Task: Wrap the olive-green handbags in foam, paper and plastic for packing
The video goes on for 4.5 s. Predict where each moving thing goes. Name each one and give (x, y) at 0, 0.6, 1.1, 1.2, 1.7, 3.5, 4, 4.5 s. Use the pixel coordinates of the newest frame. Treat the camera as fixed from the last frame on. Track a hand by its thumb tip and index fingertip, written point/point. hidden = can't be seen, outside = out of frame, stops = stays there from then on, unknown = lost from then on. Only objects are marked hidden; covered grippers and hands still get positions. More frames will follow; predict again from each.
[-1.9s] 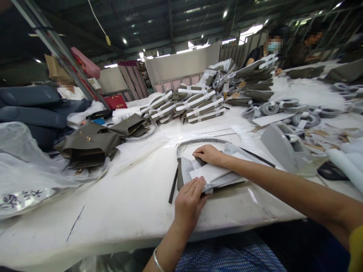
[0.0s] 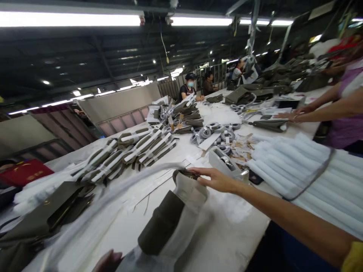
olive handbag wrapped in white foam: (167, 227) (163, 236) (159, 247) (157, 253) outside hidden hidden hidden
coiled plastic-wrapped strap: hidden (229, 134) (212, 164) (193, 215) (144, 219) hidden hidden hidden
white and brown paper strip: hidden hidden hidden hidden hidden (213, 142) (202, 153) (190, 166)
right hand: (198, 176)/(190, 167) (224, 148)/(224, 145) (213, 170)/(219, 174) (193, 209)/(199, 221) (141, 243)/(133, 221) (201, 158)/(202, 155) unknown

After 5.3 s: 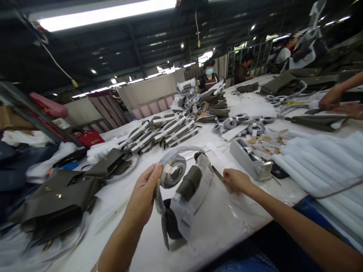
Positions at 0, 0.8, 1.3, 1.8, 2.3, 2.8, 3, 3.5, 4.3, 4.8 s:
olive handbag wrapped in white foam: (187, 198) (187, 207) (187, 207) (187, 208) (186, 209) (188, 210) (193, 200) (196, 200) (200, 201) (201, 183)
coiled plastic-wrapped strap: (173, 171) (174, 180) hidden hidden hidden hidden hidden hidden (180, 181) (186, 174)
white and brown paper strip: (220, 178) (189, 181) (189, 180) (191, 181) (190, 177) (190, 179) (187, 176) stops
left hand: (163, 165)/(165, 170) (178, 174)/(181, 172) (182, 177)/(184, 173) (185, 178)/(164, 157) (187, 179)/(174, 161) (188, 182)/(189, 173) (185, 184)/(188, 176) unknown
right hand: (224, 178)/(225, 179) (193, 183)/(193, 184) (191, 179)/(180, 177) (191, 176)/(182, 180) (199, 183)/(188, 176) (192, 182)/(189, 180) (188, 181)/(186, 178) unknown

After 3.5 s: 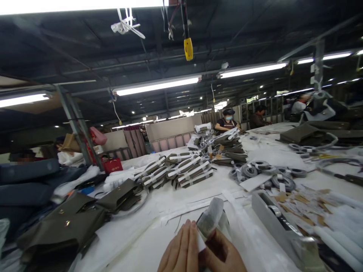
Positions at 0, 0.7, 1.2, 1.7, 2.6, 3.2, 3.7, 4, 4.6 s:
olive handbag wrapped in white foam: (205, 270) outside (212, 246) (209, 250) (203, 252) outside outside outside (211, 267)
coiled plastic-wrapped strap: hidden (187, 236) (196, 228) (194, 226) (187, 227) (200, 218) (199, 218) (199, 218) (200, 224)
white and brown paper strip: (196, 231) (194, 233) (196, 234) (195, 234) (185, 234) (201, 230) (202, 234) (202, 235) (201, 242)
piece of clear tape: hidden hidden hidden hidden (313, 257) (206, 235) (205, 236) (205, 237) hidden

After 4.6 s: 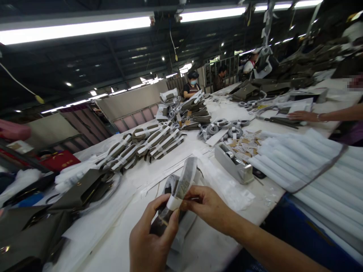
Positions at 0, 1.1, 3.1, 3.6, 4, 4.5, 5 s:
olive handbag wrapped in white foam: (184, 218) (184, 221) (183, 204) (176, 227) stops
coiled plastic-wrapped strap: (171, 189) (173, 189) (187, 187) (184, 202) stops
white and brown paper strip: (174, 203) (176, 203) (177, 190) (180, 193) stops
hang tag with string: hidden hidden (235, 138) (226, 171) (229, 200) (247, 213) (211, 261)
left hand: (175, 209)/(168, 198) (175, 213)/(170, 203) (200, 202)/(204, 192) (228, 177)/(230, 177) (227, 179)/(229, 177) (221, 185)/(221, 179) (144, 214)/(146, 211)
right hand: (179, 207)/(177, 207) (179, 203)/(175, 205) (235, 120)/(235, 123) (228, 167)/(222, 167) (225, 194)/(220, 188) (233, 192)/(230, 196) (194, 234)/(191, 237)

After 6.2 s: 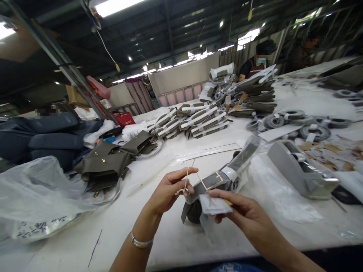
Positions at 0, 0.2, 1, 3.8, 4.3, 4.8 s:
olive handbag wrapped in white foam: (213, 195) (212, 195) (211, 197) (203, 103) stops
hang tag with string: (216, 205) (212, 196) (164, 198) hidden hidden hidden
olive handbag with gold clasp: (138, 144) (138, 144) (138, 144) (139, 142) (136, 138) (173, 155)
left hand: (190, 182)/(194, 172) (196, 188)/(199, 172) (160, 200)/(156, 186) (142, 145)/(136, 141) (128, 132)/(124, 131) (154, 127)/(161, 127)
right hand: (220, 205)/(208, 193) (215, 195)/(207, 191) (215, 181)/(207, 174) unknown

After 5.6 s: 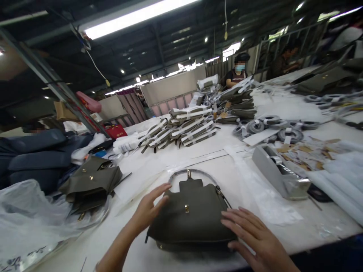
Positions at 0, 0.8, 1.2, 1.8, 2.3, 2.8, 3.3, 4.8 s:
olive handbag with gold clasp: (190, 215) (196, 206) (196, 211) (194, 210) (196, 210) (195, 208) (192, 206) (194, 203)
thin white wrapping sheet: (139, 193) (139, 193) (139, 193) (139, 193) (133, 192) (118, 176) (170, 218) (193, 210)
right hand: (233, 243)/(222, 224) (220, 221)/(205, 219) (228, 230)/(204, 213) (187, 206)/(184, 208) (140, 186)/(138, 186) (148, 160)/(137, 160) (195, 202)/(186, 202) (193, 213)/(184, 210)

